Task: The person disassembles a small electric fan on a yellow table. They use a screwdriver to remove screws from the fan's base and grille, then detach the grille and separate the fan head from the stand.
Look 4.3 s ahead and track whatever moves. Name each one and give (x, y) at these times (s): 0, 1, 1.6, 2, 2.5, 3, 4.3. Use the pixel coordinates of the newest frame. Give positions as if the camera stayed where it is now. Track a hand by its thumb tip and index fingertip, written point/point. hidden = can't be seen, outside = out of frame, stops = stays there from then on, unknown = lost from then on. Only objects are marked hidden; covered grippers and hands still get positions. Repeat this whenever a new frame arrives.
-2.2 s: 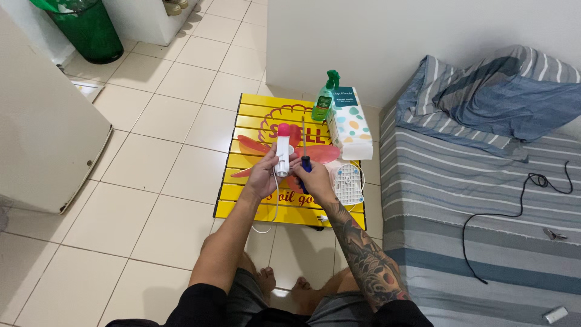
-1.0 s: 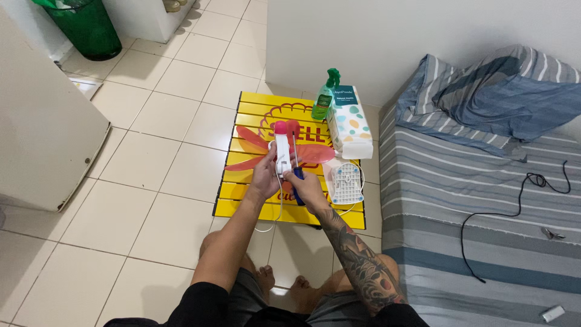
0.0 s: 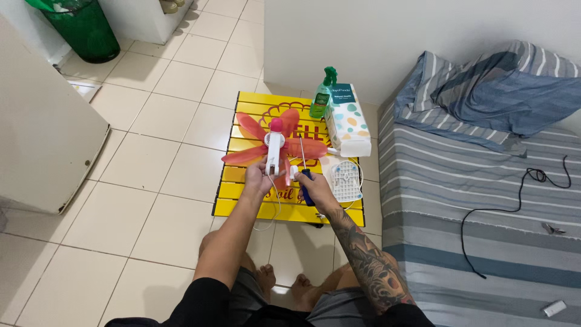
blue-handled screwdriver: (306, 172) (310, 169) (351, 164) (360, 167) (370, 167) (365, 165) (369, 168)
small white knob: (293, 171) (300, 167) (338, 167) (351, 168) (332, 166) (318, 164) (322, 170)
left hand: (265, 161)/(273, 151) (257, 167)/(259, 166) (323, 152)/(326, 156) (350, 161)/(346, 169) (337, 158)/(333, 169) (320, 162)/(317, 168) (324, 170)/(317, 174)
right hand: (297, 174)/(300, 183) (302, 172)/(303, 179) (341, 169)/(341, 172) (352, 171)/(350, 176) (361, 171)/(359, 170) stops

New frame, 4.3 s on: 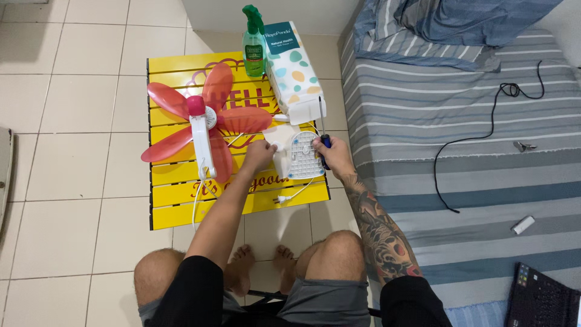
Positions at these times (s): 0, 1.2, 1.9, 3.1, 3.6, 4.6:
blue-handled screwdriver: (325, 139) (334, 131) (298, 142) (319, 139) (320, 141) (262, 160)
white gridded fan base: (305, 155) (307, 155) (295, 171) (304, 158) (305, 158) (301, 166)
white tissue sheet: (281, 145) (272, 156) stops
left hand: (276, 147)/(269, 152) (263, 145)/(264, 141) (276, 142)/(279, 143) (283, 142)/(285, 141) (283, 141)/(284, 140) (200, 128)/(209, 134)
right hand: (315, 142)/(315, 145) (322, 134)/(323, 134) (286, 148)/(288, 148) (308, 145)/(308, 143) (310, 147)/(309, 144) (263, 176)/(260, 163)

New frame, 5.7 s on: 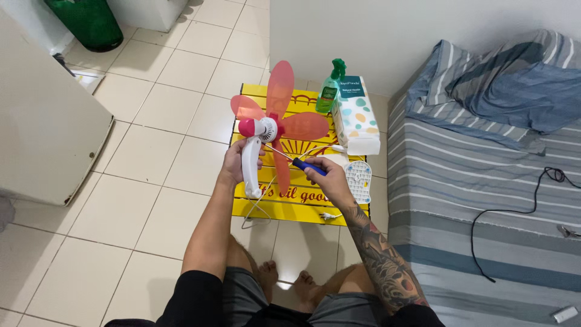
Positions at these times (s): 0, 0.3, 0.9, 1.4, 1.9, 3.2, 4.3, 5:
small fan with pink blades: (265, 133) (266, 131) (271, 132) (276, 133) (280, 131) (279, 138) (276, 147) (272, 155)
blue-handled screwdriver: (299, 163) (300, 163) (302, 161) (308, 162) (315, 157) (315, 158) (314, 159) (310, 164)
left hand: (245, 140)/(260, 144) (245, 140)/(259, 141) (251, 140)/(265, 143) (258, 139)/(273, 144) (264, 140)/(275, 139) (265, 141)/(275, 145) (264, 146)/(273, 146) (264, 146)/(267, 152)
right hand: (307, 171)/(306, 162) (308, 171)/(306, 161) (310, 171)/(310, 159) (316, 173)/(316, 161) (338, 151)/(332, 159) (326, 166)/(331, 159) (323, 166)/(334, 154) (323, 168)/(326, 165)

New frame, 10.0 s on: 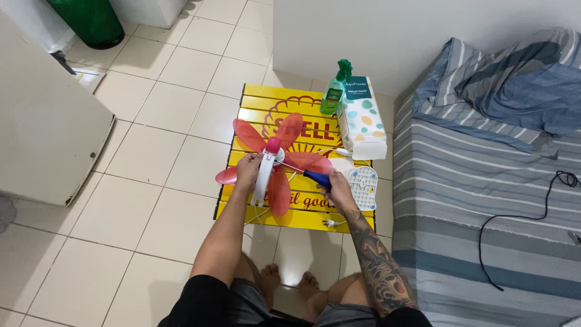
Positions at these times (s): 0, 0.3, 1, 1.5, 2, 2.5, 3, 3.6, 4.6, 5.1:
right hand: (332, 171)/(325, 177) (324, 176)/(324, 174) (319, 179)/(322, 177) (321, 183)/(326, 173) (325, 178)/(325, 175) (326, 174)/(324, 177) (324, 176)/(324, 176) (318, 182)/(326, 169) (321, 177)/(326, 168) (324, 176)/(324, 173)

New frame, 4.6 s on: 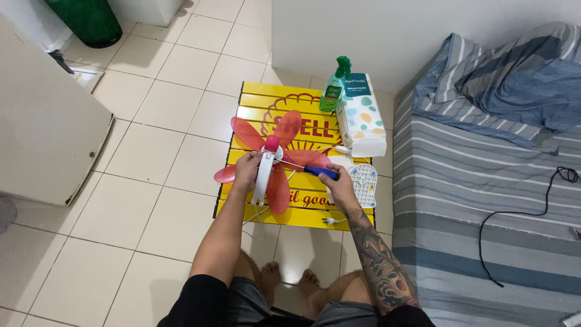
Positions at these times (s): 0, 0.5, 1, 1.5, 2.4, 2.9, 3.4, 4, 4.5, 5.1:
blue-handled screwdriver: (309, 169) (311, 171) (313, 169) (314, 168) (317, 169) (320, 169) (318, 163) (296, 149) stops
right hand: (321, 175)/(327, 166) (324, 174)/(324, 171) (329, 169)/(328, 170) (324, 176)/(329, 166) (331, 173)/(332, 167) (334, 173)/(334, 167) (305, 176)/(307, 166) (282, 153)/(284, 157) (280, 156)/(280, 157) (285, 155)/(282, 156)

